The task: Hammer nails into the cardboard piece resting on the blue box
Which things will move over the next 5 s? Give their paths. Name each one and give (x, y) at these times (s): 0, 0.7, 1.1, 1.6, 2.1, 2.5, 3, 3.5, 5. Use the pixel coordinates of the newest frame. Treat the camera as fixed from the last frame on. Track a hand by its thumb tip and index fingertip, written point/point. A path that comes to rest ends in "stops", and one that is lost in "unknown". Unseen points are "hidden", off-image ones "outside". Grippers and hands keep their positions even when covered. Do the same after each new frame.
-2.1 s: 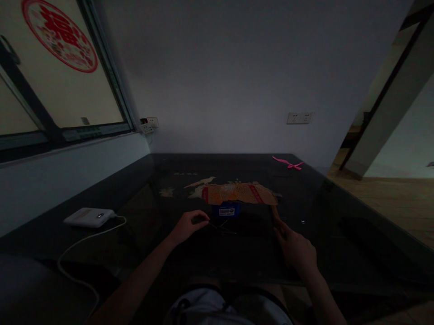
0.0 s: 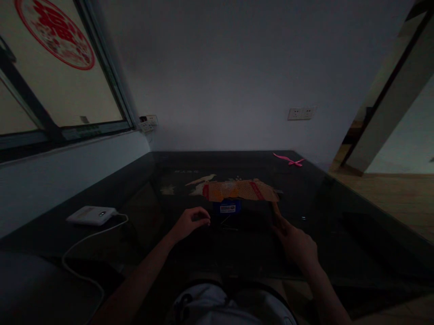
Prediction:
wooden-handled hammer: (279, 218) (279, 219) (279, 218) (279, 219) (278, 218) (279, 217) (289, 215) (311, 190) (240, 193)
small metal nail: hidden (209, 222) (208, 220) (207, 203) (212, 182) (212, 184) stops
left hand: (210, 221)/(209, 219) (210, 219)/(209, 218) (208, 217)/(208, 216) (206, 201)/(205, 199) (211, 180)/(211, 178) (212, 182)/(212, 181) (212, 183)/(213, 182) (213, 184)/(214, 182) (215, 186)/(215, 185)
right hand: (276, 225)/(277, 216) (276, 226)/(277, 215) (276, 225)/(277, 216) (276, 226)/(277, 216) (274, 227)/(274, 215) (273, 222)/(275, 206) (290, 213)/(284, 206) (303, 194)/(302, 184) (234, 202)/(229, 191)

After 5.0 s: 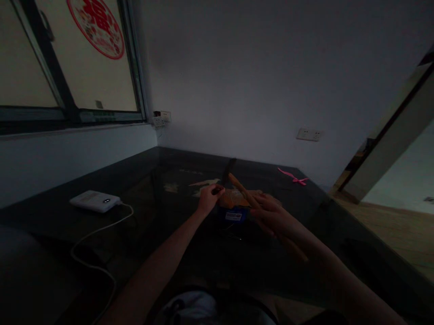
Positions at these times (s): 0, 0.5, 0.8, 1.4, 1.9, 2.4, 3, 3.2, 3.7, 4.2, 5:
wooden-handled hammer: (255, 203) (257, 206) (256, 203) (257, 206) (259, 205) (262, 203) (260, 207) (261, 206) (264, 206) (267, 204) (285, 204)
left hand: (224, 191)/(224, 190) (224, 191)/(224, 191) (224, 191)/(224, 191) (224, 191)/(224, 191) (224, 192)/(224, 191) (225, 192)/(224, 192) (225, 192)/(224, 192) (225, 192)/(224, 193) (225, 192)/(224, 192) (225, 191)/(226, 189) (213, 220)/(212, 216)
right hand: (250, 211)/(242, 198) (252, 213)/(244, 198) (252, 213)/(244, 198) (251, 213)/(242, 200) (253, 213)/(243, 199) (255, 211)/(245, 197) (255, 214)/(244, 200) (256, 213)/(245, 200) (258, 213)/(247, 199) (267, 212)/(260, 202) (273, 209)/(271, 220)

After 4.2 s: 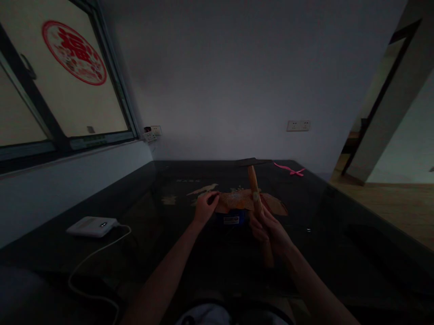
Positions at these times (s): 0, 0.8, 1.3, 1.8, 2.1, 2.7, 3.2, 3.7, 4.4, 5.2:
wooden-handled hammer: (258, 204) (276, 201) (278, 201) (276, 200) (276, 200) (274, 201) (274, 202) (271, 203) (269, 203) (260, 198)
small metal nail: hidden hidden hidden hidden hidden hidden (212, 227) (216, 208) (221, 193) (221, 195)
left hand: (218, 197)/(220, 194) (211, 227)/(211, 224) (211, 222)/(210, 222) (211, 221)/(211, 219) (211, 222)/(210, 221) (212, 226)/(208, 224) (212, 224)/(210, 221) (216, 207)/(215, 206) (221, 193)/(220, 193) (220, 195)/(220, 192)
right hand: (259, 212)/(251, 203) (265, 208)/(265, 220) (266, 207)/(266, 217) (265, 208)/(265, 220) (264, 208)/(266, 220) (262, 208)/(264, 220) (263, 207)/(265, 219) (262, 208)/(264, 219) (259, 209)/(262, 220) (252, 206)/(250, 200)

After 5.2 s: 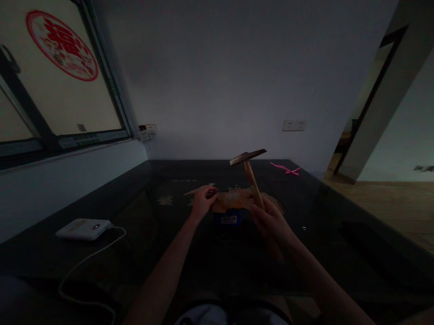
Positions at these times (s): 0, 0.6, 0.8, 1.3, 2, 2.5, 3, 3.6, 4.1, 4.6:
wooden-handled hammer: (258, 197) (249, 197) (248, 200) (249, 201) (247, 198) (249, 198) (250, 200) stops
right hand: (250, 205)/(247, 200) (245, 207)/(238, 201) (244, 208)/(237, 202) (246, 210)/(239, 203) stops

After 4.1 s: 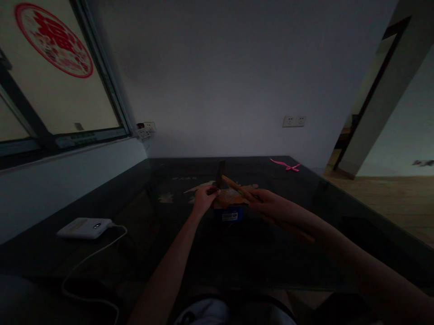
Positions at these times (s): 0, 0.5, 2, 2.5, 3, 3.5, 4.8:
wooden-handled hammer: (252, 200) (252, 200) (253, 199) (252, 203) (257, 200) (262, 202) (260, 206)
left hand: (219, 192)/(219, 191) (219, 193)/(218, 192) (220, 193)/(219, 192) (219, 194)/(218, 192) (219, 193)/(219, 191) (214, 190)/(214, 185) (217, 228)/(217, 228)
right hand: (249, 208)/(240, 199) (249, 208)/(241, 202) (252, 209)/(243, 202) (251, 212)/(244, 206) (253, 208)/(246, 198) (259, 209)/(252, 196) (256, 210)/(251, 201)

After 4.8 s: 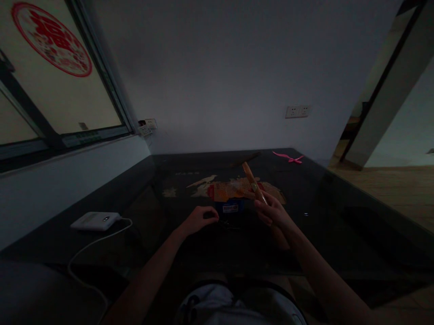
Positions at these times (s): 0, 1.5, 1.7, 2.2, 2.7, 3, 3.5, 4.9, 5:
wooden-handled hammer: (260, 197) (258, 194) (258, 194) (261, 180) (258, 184) (254, 191) stops
left hand: (218, 220)/(218, 219) (222, 182)/(224, 178) (222, 184)/(223, 179) (222, 186)/(222, 184) stops
right hand: (255, 201)/(250, 193) (254, 202)/(250, 191) (253, 202)/(249, 193) (255, 191)/(248, 182) (253, 196)/(245, 189) (251, 200)/(242, 192) stops

